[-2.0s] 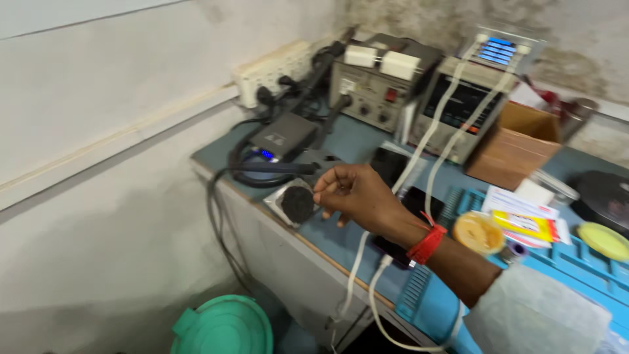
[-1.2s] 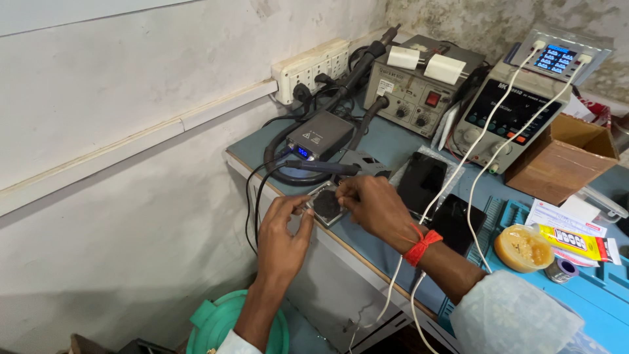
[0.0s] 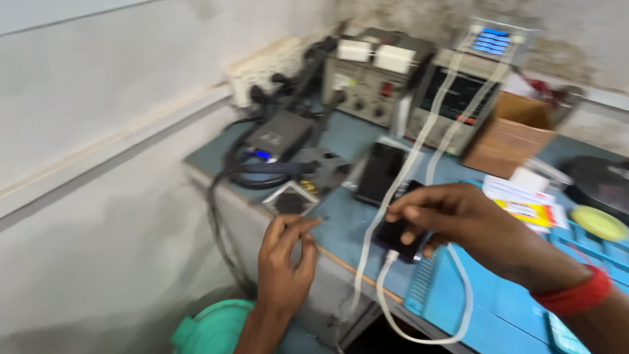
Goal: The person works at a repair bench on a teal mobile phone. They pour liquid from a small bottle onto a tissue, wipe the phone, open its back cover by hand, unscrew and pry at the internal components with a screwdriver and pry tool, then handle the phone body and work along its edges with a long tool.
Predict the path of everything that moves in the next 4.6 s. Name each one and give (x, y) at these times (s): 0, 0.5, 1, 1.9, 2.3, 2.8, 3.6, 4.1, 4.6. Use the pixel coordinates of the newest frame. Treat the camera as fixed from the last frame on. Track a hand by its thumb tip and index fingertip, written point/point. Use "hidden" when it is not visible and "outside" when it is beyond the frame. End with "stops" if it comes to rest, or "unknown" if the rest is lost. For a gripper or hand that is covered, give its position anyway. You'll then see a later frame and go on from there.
white tissue: hidden outside outside outside outside outside outside (580, 314) outside
left hand: (308, 236)/(316, 219) (488, 299)/(507, 286) (564, 341)/(588, 329) outside outside outside outside (613, 301)/(580, 294) outside
right hand: (406, 209)/(395, 215) outside outside outside outside outside outside outside outside

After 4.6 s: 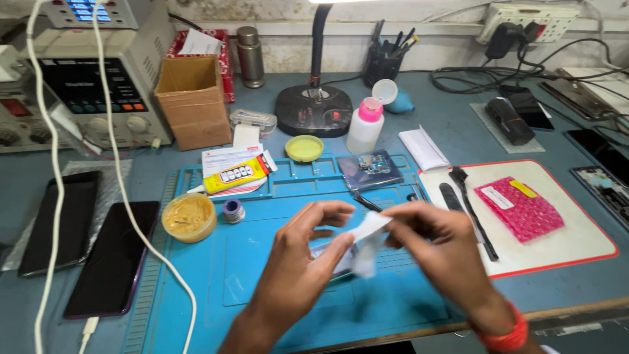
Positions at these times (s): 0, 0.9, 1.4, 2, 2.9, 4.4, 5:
teal mobile phone: (334, 262) (331, 246) (329, 245) (328, 250) (275, 244) (274, 242) (294, 249)
white tissue: (366, 241) (451, 181) stops
teal phone back cover: hidden hidden hidden (344, 236) (348, 194) (304, 195) (304, 195)
red phone battery: hidden hidden hidden hidden (280, 247) (283, 246) (298, 258)
left hand: (352, 243)/(348, 216) (337, 241)/(321, 187) (339, 249)/(318, 187) (343, 267)/(321, 188) (275, 233)/(265, 202) (253, 227)/(260, 198) (285, 235)/(285, 200)
right hand: (387, 226)/(382, 213) (349, 276)/(335, 241) (349, 291)/(333, 245) (357, 284)/(342, 242) (371, 203)/(365, 181) (305, 231)/(293, 214) (304, 237)/(307, 227)

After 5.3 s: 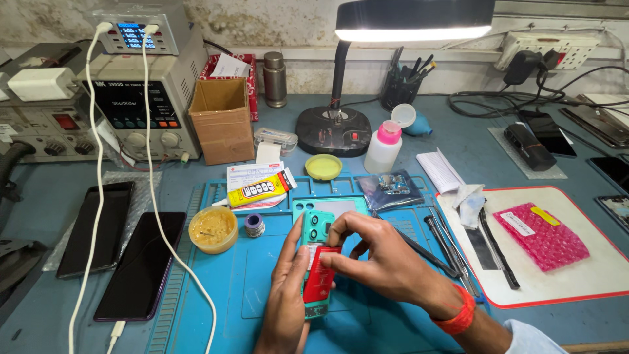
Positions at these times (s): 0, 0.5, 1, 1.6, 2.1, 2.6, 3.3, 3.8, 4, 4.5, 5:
teal mobile phone: (316, 264) (305, 260) (304, 260) (302, 257) (305, 254) (318, 261) (346, 294) (352, 289) stops
red phone battery: (319, 273) (358, 214) (358, 219) (333, 211) stops
black precision screwdriver: (441, 240) (441, 240) (441, 240) (441, 240) (441, 240) (441, 240) (441, 243) (456, 213) (433, 213) (383, 234) (361, 238)
left hand: (303, 246)/(305, 215) (282, 241)/(296, 216) (279, 245)/(295, 217) (279, 246)/(283, 219) (283, 250)/(273, 216) (282, 259)/(261, 216) (330, 326)/(337, 272) (333, 317)/(346, 254) (333, 316)/(348, 251) (333, 313)/(341, 248) (345, 295)/(343, 249)
right hand: (324, 258)/(334, 245) (372, 212)/(358, 199) (368, 208)/(360, 203) (341, 200)/(350, 186) (332, 277)/(325, 247) (357, 272)/(350, 258) (435, 248)/(451, 248) (454, 211)/(459, 207) (438, 216)/(459, 172) (385, 239)/(383, 192) (358, 246)/(351, 199)

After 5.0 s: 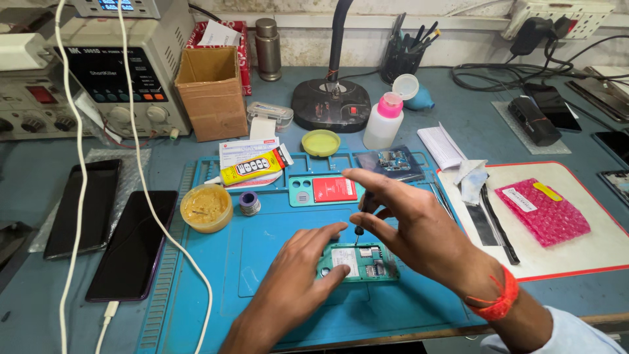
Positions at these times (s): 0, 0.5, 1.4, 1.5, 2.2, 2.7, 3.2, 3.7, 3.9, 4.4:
black precision screwdriver: (366, 211) (363, 212) (365, 209) (366, 210) (369, 213) (369, 211) (371, 208) (372, 211) (373, 215) (379, 216)
left hand: (345, 273)/(343, 226) (359, 235)/(360, 195) (364, 229)/(347, 180) (366, 229)/(344, 183) (366, 235)/(351, 190) (367, 238)/(357, 191) (372, 237)/(363, 191) (375, 242)/(367, 194) (371, 244)/(369, 193) (353, 250)/(360, 215)
right hand: (360, 222)/(353, 173) (365, 224)/(346, 182) (360, 222)/(338, 179) (363, 223)/(339, 181) (364, 229)/(342, 181) (366, 223)/(344, 179) (370, 221)/(351, 174) (367, 218)/(352, 175) (373, 221)/(353, 178) (376, 222)/(361, 175)

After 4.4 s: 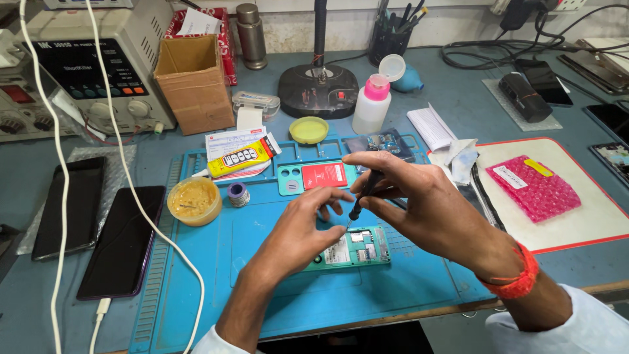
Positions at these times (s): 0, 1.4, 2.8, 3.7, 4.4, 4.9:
teal phone back cover: (317, 178) (317, 178) (319, 177) (319, 181) (320, 189) (316, 192)
black precision screwdriver: (363, 197) (400, 192) (396, 198) stops
left hand: (344, 235)/(350, 199) (340, 229)/(335, 223) (297, 184)/(299, 178) (291, 196)/(299, 190) (288, 205)/(298, 199) (283, 192)/(283, 176)
right hand: (364, 205)/(346, 158) (401, 194)/(388, 149) (394, 203)/(380, 157) stops

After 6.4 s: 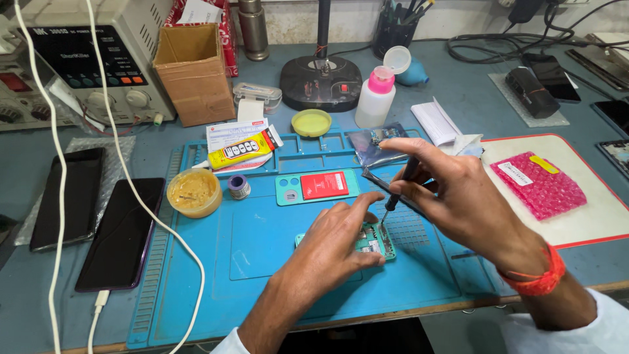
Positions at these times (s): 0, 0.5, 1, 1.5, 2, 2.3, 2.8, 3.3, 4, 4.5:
left hand: (382, 265)/(380, 196) (377, 266)/(379, 196) (324, 278)/(316, 208) (320, 279)/(310, 212) (320, 279)/(311, 209) (320, 280)/(311, 209) (319, 280)/(311, 213) (318, 280)/(311, 214) (317, 281)/(309, 217) (316, 280)/(307, 219)
right hand: (395, 190)/(383, 145) (394, 188)/(393, 166) (402, 194)/(416, 191) (407, 193)/(419, 186) (408, 195)/(423, 187) (412, 195)/(422, 187) (408, 197)/(407, 187) (406, 204)/(406, 192) (408, 203)/(402, 189) (412, 204)/(404, 190)

